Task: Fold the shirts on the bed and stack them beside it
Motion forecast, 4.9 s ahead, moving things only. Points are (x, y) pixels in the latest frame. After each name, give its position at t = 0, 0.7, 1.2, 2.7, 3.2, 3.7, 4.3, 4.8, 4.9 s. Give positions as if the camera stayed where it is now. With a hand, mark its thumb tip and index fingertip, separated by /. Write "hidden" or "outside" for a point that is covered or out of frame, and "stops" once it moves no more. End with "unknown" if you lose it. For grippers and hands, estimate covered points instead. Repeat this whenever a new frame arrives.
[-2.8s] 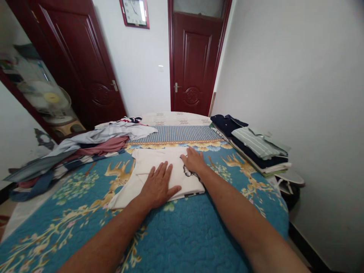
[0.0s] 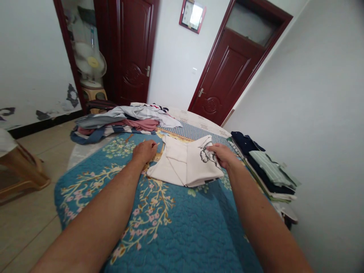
white T-shirt with black lettered print: (184, 161) (170, 161) (171, 158) (171, 158) (172, 159) (182, 164) (200, 161) stops
left hand: (158, 145)/(156, 147) (157, 144)/(157, 147) (168, 147)/(172, 141) (170, 157)/(167, 147) (157, 163)/(160, 156) (164, 168)/(165, 160) (191, 153)/(191, 145) (191, 152)/(187, 152) (192, 152)/(188, 153)
right hand: (206, 149)/(209, 150) (178, 141)/(176, 142) (168, 160)/(172, 150) (176, 169)/(184, 156) (183, 165)/(187, 159) (194, 164)/(192, 163) (205, 165)/(207, 157) stops

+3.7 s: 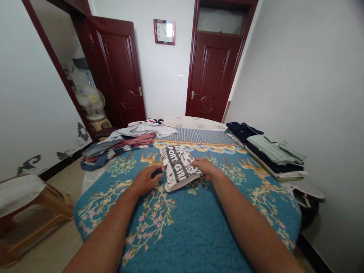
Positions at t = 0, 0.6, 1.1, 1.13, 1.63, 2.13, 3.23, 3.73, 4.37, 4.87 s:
white T-shirt with black lettered print: (179, 168) (195, 161) (196, 161) (196, 161) (199, 167) stops
left hand: (162, 175)/(163, 168) (183, 155)/(184, 148) (186, 154)/(183, 156) (187, 154)/(184, 155) (179, 160)/(176, 156) (180, 159)/(176, 155) (204, 161)/(203, 156) (199, 159)/(193, 152) (181, 161)/(175, 155) (176, 162)/(178, 156)
right hand: (190, 165)/(189, 164) (202, 163)/(203, 155) (204, 162)/(205, 156) (204, 162)/(205, 156) (217, 160)/(219, 163) (216, 160)/(218, 161) (199, 169)/(200, 159) (208, 166)/(211, 161) (214, 165)/(219, 164) (213, 168)/(214, 169)

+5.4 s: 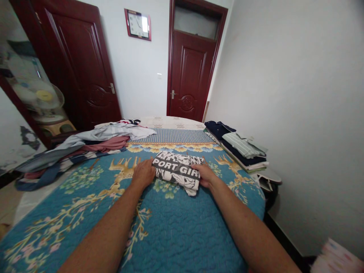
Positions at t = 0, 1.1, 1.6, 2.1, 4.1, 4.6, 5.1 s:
white T-shirt with black lettered print: (177, 169) (210, 133) (217, 126) (220, 129) stops
light grey shirt: (94, 136) (94, 136) (94, 136) (94, 136) (94, 136) (114, 138) (138, 139)
left hand: (151, 167)/(154, 159) (151, 167)/(154, 164) (151, 167)/(154, 165) (151, 167)/(154, 164) (82, 148)/(54, 143) unknown
right hand: (189, 167)/(189, 164) (216, 128)/(213, 124) (230, 123)/(226, 120) (231, 127)/(236, 123) (193, 157)/(195, 154) stops

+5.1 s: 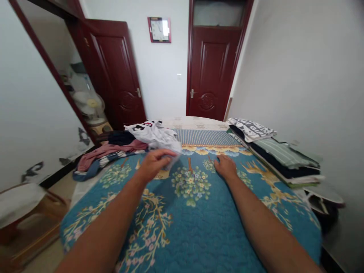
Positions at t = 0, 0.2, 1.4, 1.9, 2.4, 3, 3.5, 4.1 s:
light grey shirt: (159, 140) (173, 158) (172, 159) (172, 154) (172, 151) (176, 153) stops
left hand: (173, 159)/(174, 157) (200, 213)/(205, 208) (150, 154)/(143, 149) (183, 175)/(178, 165) (168, 162)/(175, 157) (166, 158)/(166, 165) (177, 165)/(177, 163) (151, 150)/(150, 149)
right hand: (215, 161)/(215, 157) (212, 159)/(211, 156) (198, 164)/(197, 164) (197, 164)/(194, 164) (199, 158)/(198, 156) (185, 170)/(185, 174) (190, 162)/(190, 166) (190, 168)/(191, 169)

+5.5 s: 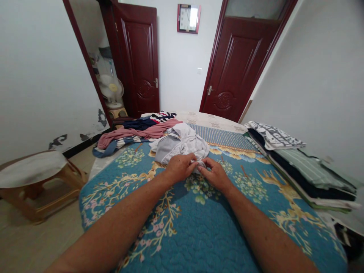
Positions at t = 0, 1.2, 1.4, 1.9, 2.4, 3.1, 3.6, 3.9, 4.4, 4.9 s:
light grey shirt: (181, 146) (185, 146) (184, 147) (186, 147) (186, 146) (186, 145) (184, 147) (185, 149) stops
left hand: (197, 162)/(196, 162) (193, 173)/(188, 174) (196, 177)/(197, 173) (187, 152)/(186, 148) (192, 158)/(189, 162) (189, 147)/(187, 151) (189, 147)/(187, 149) (192, 159)/(194, 154) (188, 161)/(189, 156) (186, 154)/(187, 144)
right hand: (198, 167)/(198, 167) (192, 160)/(195, 165) (196, 157)/(197, 162) (200, 160)/(197, 154) (191, 171)/(188, 155) (196, 161)/(196, 157) (192, 168)/(188, 165) (186, 179)/(183, 183) (188, 169)/(189, 179) (200, 157)/(199, 154)

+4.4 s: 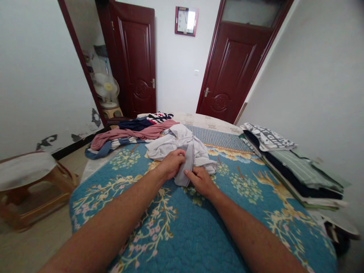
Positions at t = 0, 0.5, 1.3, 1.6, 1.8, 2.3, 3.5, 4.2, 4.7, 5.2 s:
light grey shirt: (182, 151) (183, 153) (181, 153) (180, 151) (180, 151) (182, 148) (174, 150) (175, 149) (175, 149) (172, 151)
left hand: (185, 163)/(187, 157) (184, 155)/(185, 146) (181, 147)/(181, 159) (189, 181)/(183, 177) (190, 178)/(184, 178) (168, 140)/(170, 144) (185, 169)/(183, 166) (177, 179)/(177, 168) (181, 187)/(183, 177) (176, 188)/(179, 177)
right hand: (185, 171)/(187, 181) (198, 158)/(196, 156) (184, 171)/(184, 173) (190, 164)/(191, 169) (189, 165)/(189, 168) (198, 164)/(198, 155) (191, 165)/(188, 165) (189, 170)/(183, 158) (187, 168)/(189, 152) (192, 166)/(188, 156)

